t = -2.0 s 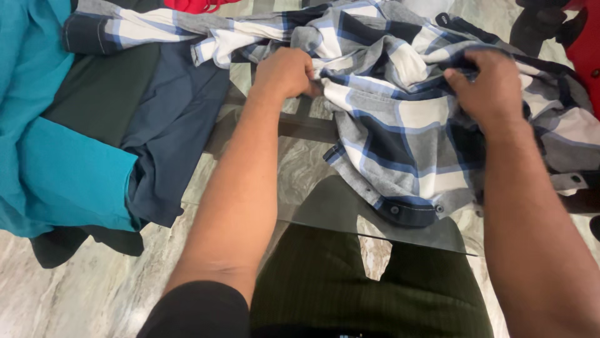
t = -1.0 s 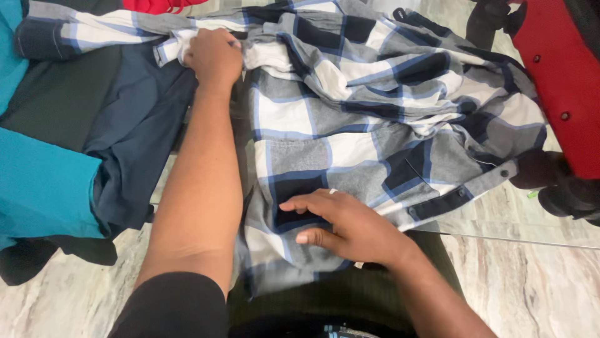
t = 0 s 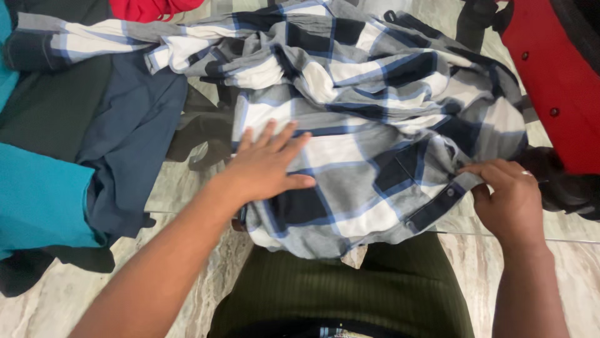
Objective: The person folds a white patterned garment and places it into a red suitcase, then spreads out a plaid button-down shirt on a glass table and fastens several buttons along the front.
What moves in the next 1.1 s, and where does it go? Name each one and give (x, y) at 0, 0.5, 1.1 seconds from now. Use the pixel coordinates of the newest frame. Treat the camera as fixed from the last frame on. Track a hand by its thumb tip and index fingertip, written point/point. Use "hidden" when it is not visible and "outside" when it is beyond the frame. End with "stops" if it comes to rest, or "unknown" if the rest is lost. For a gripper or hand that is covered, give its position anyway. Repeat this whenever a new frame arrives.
blue, gray and white plaid button-down shirt: (361, 117) (324, 131) (324, 132)
left hand: (312, 185)/(307, 136) (210, 146)/(212, 123) (203, 20)/(201, 6)
right hand: (477, 184)/(466, 169) (429, 232)/(424, 181) (393, 61)/(398, 44)

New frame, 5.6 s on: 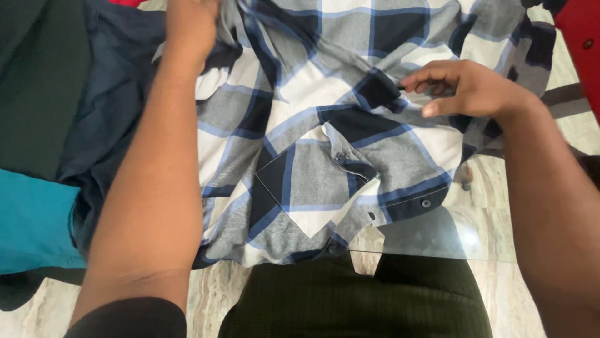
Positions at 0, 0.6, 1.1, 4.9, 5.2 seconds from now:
blue, gray and white plaid button-down shirt: (342, 108) (344, 123) (347, 116) (356, 63) (357, 63)
left hand: outside (255, 83)/(258, 45) (263, 67)/(257, 32) unknown
right hand: (424, 114)/(407, 85) (509, 47)/(515, 60) (481, 92)/(480, 72) (496, 48)/(510, 30) (484, 96)/(511, 63)

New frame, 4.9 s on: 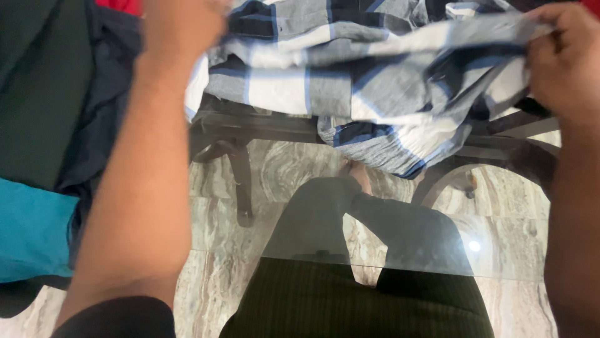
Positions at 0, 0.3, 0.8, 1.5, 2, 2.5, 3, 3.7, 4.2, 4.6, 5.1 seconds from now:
blue, gray and white plaid button-down shirt: (366, 70) (367, 70) (400, 45) (374, 92) (369, 91) (363, 91) (366, 84) (348, 68) (358, 89) (361, 96) (319, 125)
right hand: (510, 57)/(525, 38) (497, 105)/(524, 72) (563, 71)/(567, 69) (546, 65)/(573, 50) (461, 86)/(468, 63) (487, 59)/(495, 54) (482, 72)/(494, 49) (452, 136)/(443, 108) (513, 131)/(487, 116) (454, 151)/(455, 148) (429, 120)/(427, 100)

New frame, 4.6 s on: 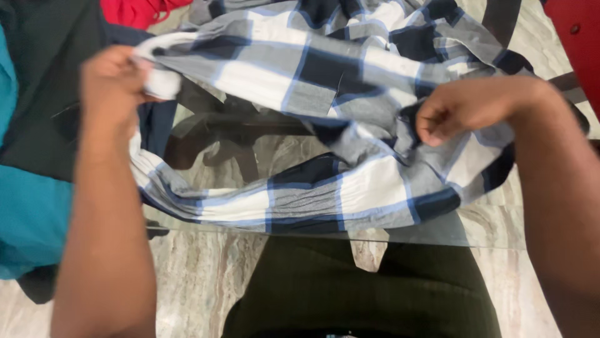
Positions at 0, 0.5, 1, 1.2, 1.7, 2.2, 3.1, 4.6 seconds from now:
blue, gray and white plaid button-down shirt: (342, 99) (301, 126) (308, 132) (307, 132) (306, 135) (316, 127) stops
left hand: (152, 63)/(153, 62) (137, 100)/(119, 89) (308, 99)/(303, 87) (290, 55)/(281, 54) (277, 65)/(268, 55) (275, 78)/(265, 69) (314, 89)/(308, 82) (274, 130)/(268, 125)
right hand: (430, 147)/(432, 145) (405, 119)/(403, 101) (423, 86)/(423, 78) (442, 83)/(442, 75) (430, 159)/(436, 143) (448, 98)/(450, 93) (512, 28)/(497, 33) (527, 91)/(529, 86)

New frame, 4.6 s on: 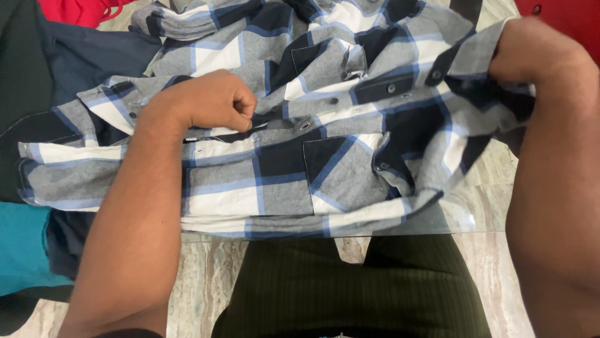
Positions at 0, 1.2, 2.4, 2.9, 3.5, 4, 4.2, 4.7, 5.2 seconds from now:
left hand: (244, 127)/(237, 123) (424, 65)/(428, 53) (431, 42)/(437, 22) (432, 52)/(445, 41) (431, 50)/(439, 37) (429, 40)/(440, 33) (434, 35)/(441, 29) (427, 35)/(434, 29) (422, 21)/(437, 12)
right hand: (497, 66)/(498, 61) (472, 12)/(483, 18) (460, 50)/(464, 41) (449, 89)/(447, 69) (474, 67)/(465, 52) (460, 39)/(464, 28) (454, 36)/(457, 27) (453, 41)/(470, 28) (451, 28)/(456, 19)

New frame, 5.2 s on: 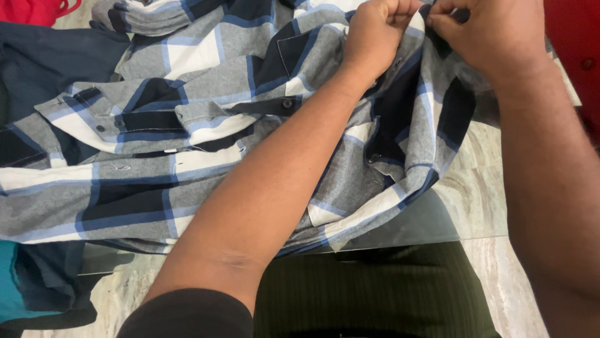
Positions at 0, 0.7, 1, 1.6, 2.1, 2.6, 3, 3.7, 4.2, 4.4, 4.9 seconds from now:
left hand: (411, 18)/(426, 9) (409, 8)/(418, 4) (408, 12)/(417, 12) (424, 22)/(423, 14) (420, 25)/(396, 31) (427, 27)/(403, 31) (420, 46)/(422, 26) (381, 68)/(388, 70) (403, 52)/(406, 47) (398, 87)/(415, 70) (415, 58)/(412, 44)
right hand: (442, 25)/(446, 16) (434, 26)/(440, 12) (446, 19)/(448, 7) (448, 19)/(454, 6) (443, 25)/(452, 15) (449, 17)/(462, 8) (485, 45)/(504, 37) (427, 90)/(417, 82) (421, 93)/(416, 76) (430, 99)/(429, 87) (433, 76)/(427, 58)

